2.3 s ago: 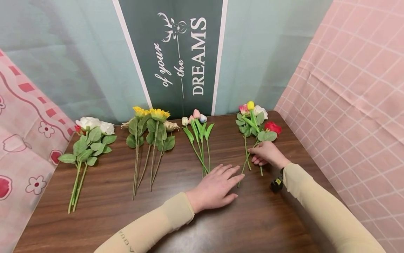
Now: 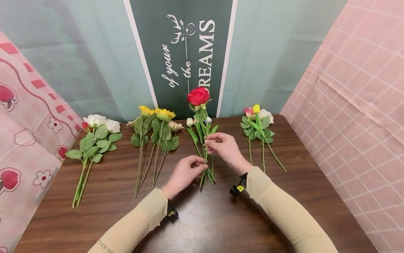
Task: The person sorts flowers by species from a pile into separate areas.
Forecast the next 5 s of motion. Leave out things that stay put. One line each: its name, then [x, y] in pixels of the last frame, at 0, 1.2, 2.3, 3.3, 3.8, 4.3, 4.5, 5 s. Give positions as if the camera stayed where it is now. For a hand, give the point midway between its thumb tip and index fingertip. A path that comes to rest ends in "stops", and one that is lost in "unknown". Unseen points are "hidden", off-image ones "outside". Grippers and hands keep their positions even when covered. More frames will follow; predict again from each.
red rose: [203, 131] [92, 147] [81, 144] [81, 148] [85, 148] stops
left hand: [210, 166] [82, 175] [80, 175] [76, 174] [78, 178] [106, 155] [146, 156] [226, 175]
right hand: [209, 140] [173, 159] [177, 167] unknown

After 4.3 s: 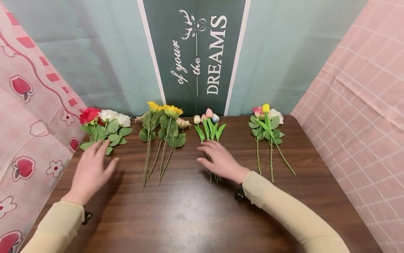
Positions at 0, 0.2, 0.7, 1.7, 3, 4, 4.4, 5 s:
yellow tulip: [271, 135] [271, 135] [271, 134] [273, 131] [230, 131] [222, 143] [223, 144] [229, 140]
left hand: [114, 150] [153, 152] [232, 175] [258, 175] [226, 166] [213, 166] [212, 162] [252, 176]
right hand: [202, 154] [222, 145] [276, 136] [280, 142] [231, 141] [239, 151] [249, 149] [284, 140]

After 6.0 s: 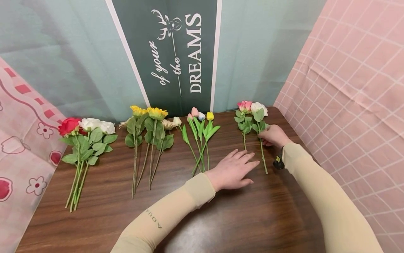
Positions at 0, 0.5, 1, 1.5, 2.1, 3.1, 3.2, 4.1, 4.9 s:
white rose: [260, 134] [269, 129] [237, 122] [206, 123] [198, 128] [82, 148] [82, 150] stops
left hand: [261, 174] [252, 166] [226, 157] [211, 161] [205, 162] [88, 176] [88, 177] [95, 158] [220, 166]
right hand: [266, 138] [274, 132] [242, 131] [211, 130] [201, 137] [167, 161] [165, 163] [180, 159] [254, 134]

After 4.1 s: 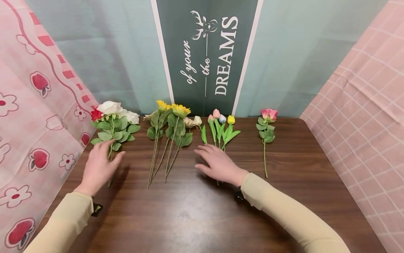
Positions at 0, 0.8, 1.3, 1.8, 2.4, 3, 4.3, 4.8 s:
pink rose: [264, 139] [264, 139] [266, 140] [267, 140] [270, 140] [236, 127] [175, 121] [116, 131]
left hand: [120, 147] [239, 172] [269, 192] [268, 191] [262, 185] [226, 161] [174, 154] [103, 155]
right hand: [199, 158] [277, 144] [273, 147] [272, 149] [276, 149] [240, 137] [200, 144] [171, 162]

